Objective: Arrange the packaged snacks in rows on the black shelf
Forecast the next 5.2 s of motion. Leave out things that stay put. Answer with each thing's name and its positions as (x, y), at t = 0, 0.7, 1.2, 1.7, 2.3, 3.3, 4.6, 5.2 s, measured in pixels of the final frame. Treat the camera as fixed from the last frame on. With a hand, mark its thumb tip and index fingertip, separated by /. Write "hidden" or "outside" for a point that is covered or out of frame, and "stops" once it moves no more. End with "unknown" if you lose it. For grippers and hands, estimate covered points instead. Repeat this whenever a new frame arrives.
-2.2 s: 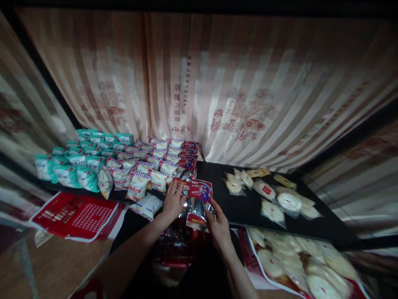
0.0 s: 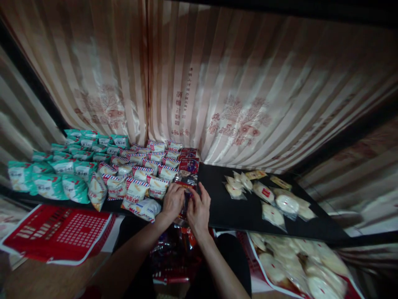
red and silver foil snack packet: (185, 199) (181, 208) hidden hidden hidden (174, 210) stops
white snack bag with striped edge: (146, 209) (146, 209) (150, 203) (154, 197) (155, 195) (158, 192) (156, 196) (154, 198)
left hand: (183, 192)/(187, 193) (178, 190)/(183, 185) unknown
right hand: (192, 200)/(189, 188) (184, 205)/(179, 192) unknown

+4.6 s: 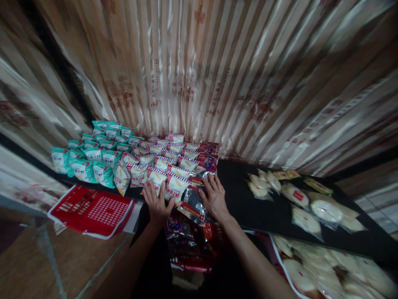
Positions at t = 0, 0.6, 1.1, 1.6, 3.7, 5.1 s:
red and silver foil snack packet: hidden hidden hidden hidden (191, 229) (229, 227)
left hand: (172, 196)/(163, 182) (187, 230)/(194, 217) (197, 220)/(202, 215) (202, 225)/(206, 219) (187, 238)/(191, 241) (215, 247)/(215, 223)
right hand: (201, 189)/(202, 179) (210, 197)/(206, 187) (225, 222)/(220, 212) (230, 231)/(225, 221) (188, 242)/(182, 242) (241, 234)/(230, 222)

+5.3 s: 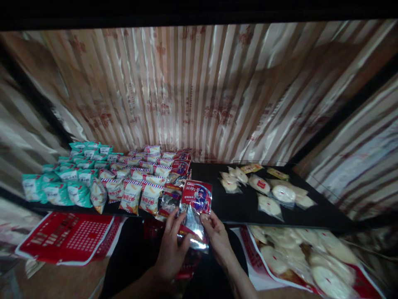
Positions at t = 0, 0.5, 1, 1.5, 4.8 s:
red and silver foil snack packet: (195, 213) (190, 175) (182, 158) stops
left hand: (185, 233)/(185, 215) (193, 202)/(195, 186) (187, 176)/(184, 165) (186, 169)/(184, 160) unknown
right hand: (202, 215)/(198, 208) (194, 172)/(197, 166) (187, 159)/(185, 152) (184, 155)/(183, 151) unknown

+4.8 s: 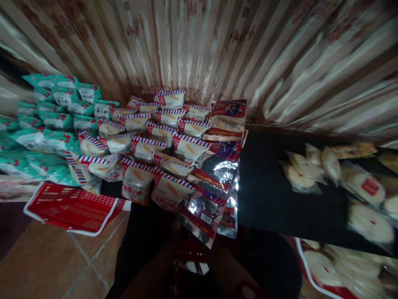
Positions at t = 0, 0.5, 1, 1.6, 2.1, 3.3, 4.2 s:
red and silver foil snack packet: hidden (187, 223) (191, 249) (202, 281) (273, 239) (229, 130) (227, 131)

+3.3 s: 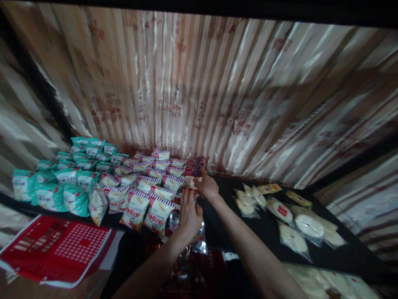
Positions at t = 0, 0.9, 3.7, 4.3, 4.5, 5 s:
red and silver foil snack packet: hidden hidden (170, 266) (174, 292) outside outside
left hand: (195, 209)/(193, 190) (194, 207)/(195, 191) (166, 264)/(168, 265) (171, 280)/(170, 278) (187, 298)/(185, 288) outside/(228, 290)
right hand: (196, 178)/(201, 170) (197, 179)/(204, 172) (174, 258)/(174, 260) (186, 275)/(183, 287) (195, 285)/(194, 282) outside/(248, 282)

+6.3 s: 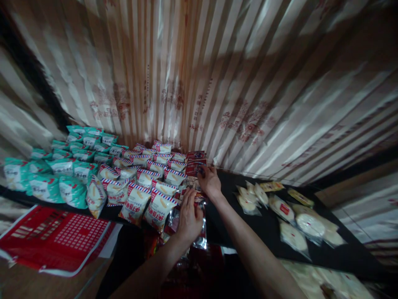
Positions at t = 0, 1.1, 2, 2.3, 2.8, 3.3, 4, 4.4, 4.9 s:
red and silver foil snack packet: hidden hidden hidden hidden (175, 271) (187, 296) (212, 270) (214, 244) (205, 204)
left hand: (196, 208)/(197, 191) (198, 257)/(212, 260) unknown
right hand: (200, 173)/(200, 166) (225, 237)/(221, 228) (177, 274)/(175, 267) (180, 275)/(178, 269) (179, 265)/(174, 255) outside (225, 269)/(214, 259) (226, 253)/(218, 240) (213, 197)/(212, 201)

